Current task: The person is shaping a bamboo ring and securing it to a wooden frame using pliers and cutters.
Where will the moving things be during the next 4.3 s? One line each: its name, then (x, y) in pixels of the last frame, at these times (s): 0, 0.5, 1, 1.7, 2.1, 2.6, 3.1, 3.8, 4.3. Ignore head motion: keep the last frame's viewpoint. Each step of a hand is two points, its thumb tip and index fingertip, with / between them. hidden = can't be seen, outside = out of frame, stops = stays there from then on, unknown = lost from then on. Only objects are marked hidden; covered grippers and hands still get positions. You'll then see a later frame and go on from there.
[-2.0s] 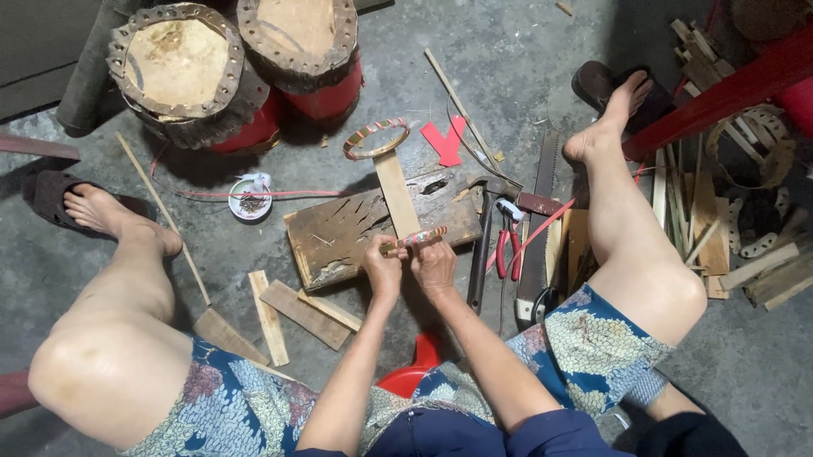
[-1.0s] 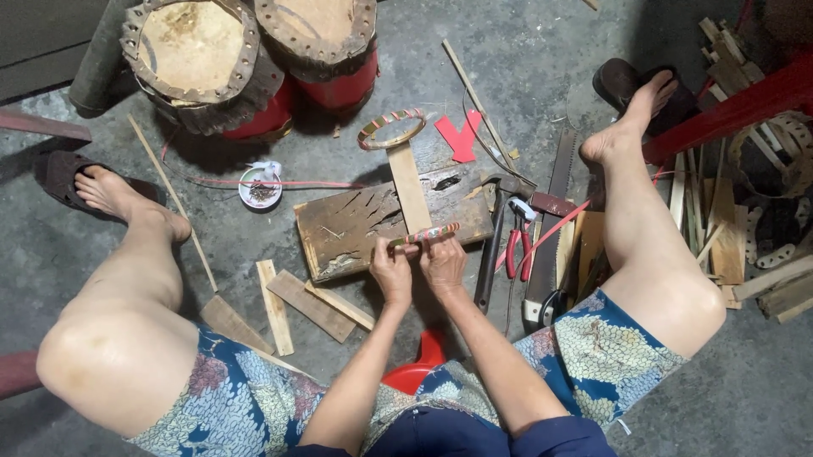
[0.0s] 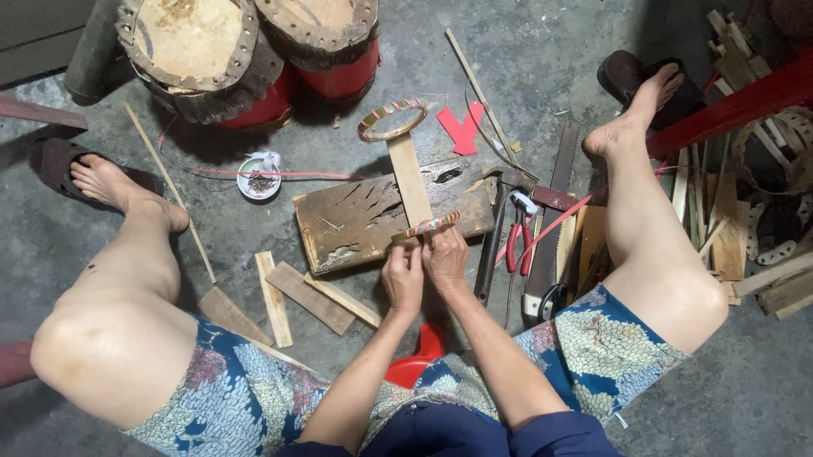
right hand: (427, 233)/(427, 239) (422, 238)/(424, 243) (425, 241)/(427, 244) (423, 242)/(427, 244) (423, 244)/(424, 245) (430, 248)/(428, 246) (526, 248)/(523, 240) (510, 235)/(536, 221) (513, 238)/(521, 229)

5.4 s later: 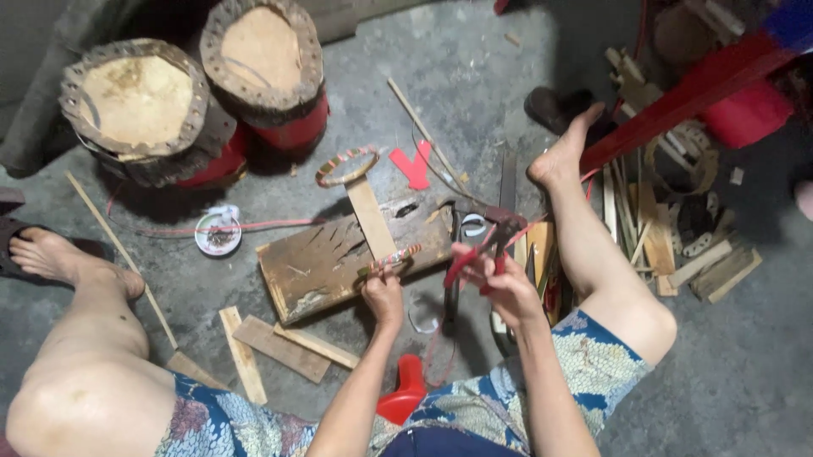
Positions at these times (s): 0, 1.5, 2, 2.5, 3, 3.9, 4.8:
red-handled pliers: (489, 249) (412, 285) (405, 281) (410, 277) stops
right hand: (485, 281)/(489, 272) (420, 310)/(421, 275) (413, 296)/(417, 277) (411, 288)/(417, 273) (419, 299)/(423, 276) stops

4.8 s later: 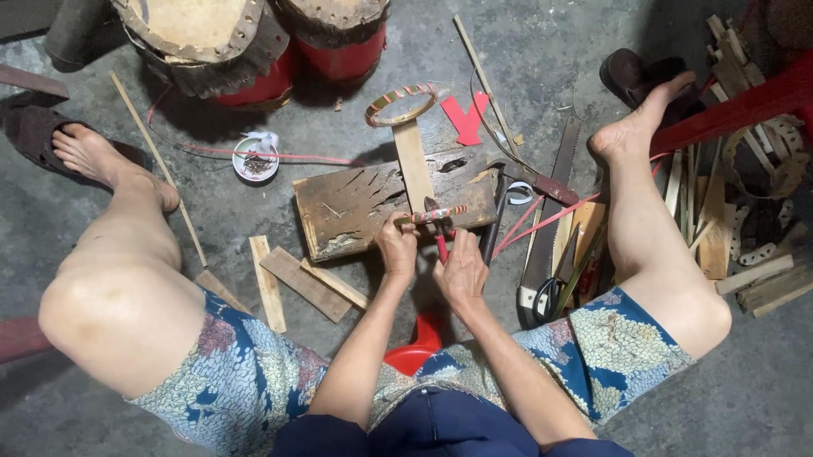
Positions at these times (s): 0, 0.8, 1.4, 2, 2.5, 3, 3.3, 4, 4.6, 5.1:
red-handled pliers: (440, 234) (445, 223) (439, 226) (436, 207) (431, 209) (440, 206) (448, 235) (440, 237) (438, 232) (463, 249)
right hand: (444, 257)/(453, 237) (444, 245)/(454, 232) (443, 248)/(455, 233) (423, 222)/(450, 222) (422, 220)/(453, 217) (428, 221)/(444, 226) (438, 252)/(453, 240) (434, 250)/(451, 234) (432, 250)/(451, 233) (452, 267)/(466, 259)

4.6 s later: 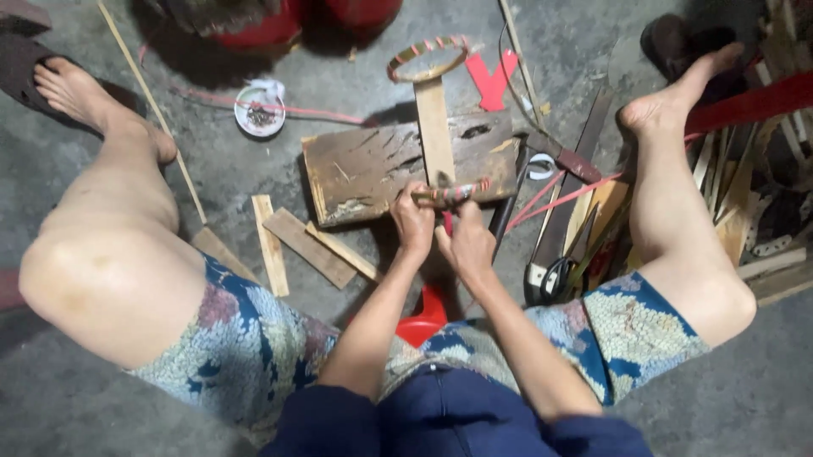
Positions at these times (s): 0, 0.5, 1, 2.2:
red-handled pliers: (450, 213) (475, 233) (473, 231) (456, 213)
right hand: (443, 231)/(464, 216) (462, 250)/(477, 243) (461, 252)/(471, 244) (445, 230)/(463, 219)

